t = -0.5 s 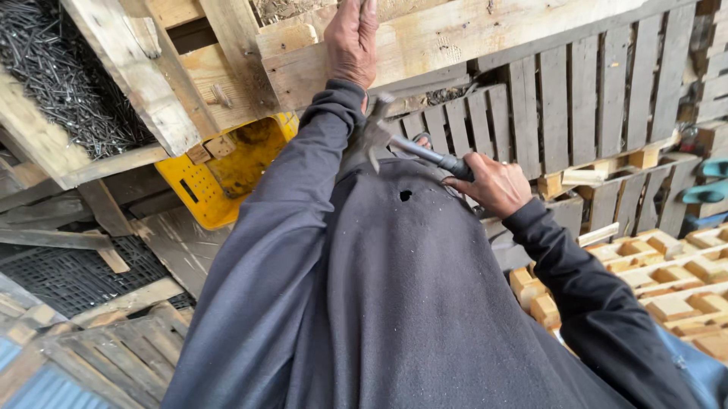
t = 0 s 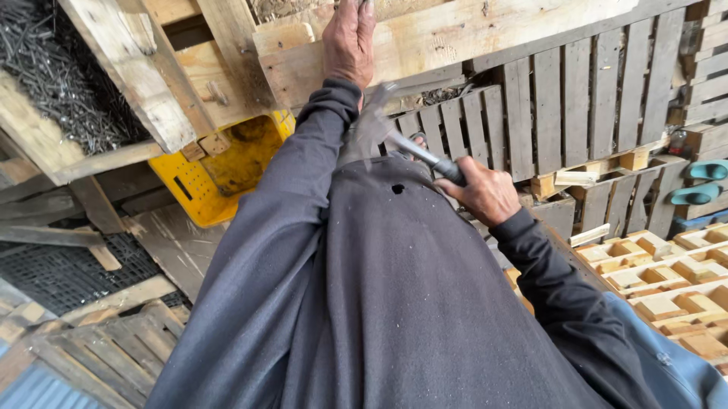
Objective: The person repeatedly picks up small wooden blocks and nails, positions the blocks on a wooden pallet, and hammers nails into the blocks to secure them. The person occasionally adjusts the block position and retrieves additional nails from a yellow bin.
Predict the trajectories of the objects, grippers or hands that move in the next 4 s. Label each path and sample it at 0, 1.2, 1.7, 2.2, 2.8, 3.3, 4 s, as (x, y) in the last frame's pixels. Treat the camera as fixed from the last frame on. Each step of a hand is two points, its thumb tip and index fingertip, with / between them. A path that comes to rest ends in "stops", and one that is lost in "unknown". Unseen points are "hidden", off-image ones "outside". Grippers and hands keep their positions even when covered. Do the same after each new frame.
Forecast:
claw hammer with dark handle: (404, 143) (525, 67) (540, 92) outside (538, 68) (508, 42) outside
left hand: (369, 8)/outside outside outside outside outside outside outside
right hand: (447, 178)/(469, 168) (577, 98)/(566, 101) (566, 109)/(543, 122) (680, 118)/(649, 115) (536, 117)/(521, 136) (498, 108)/(493, 128) outside

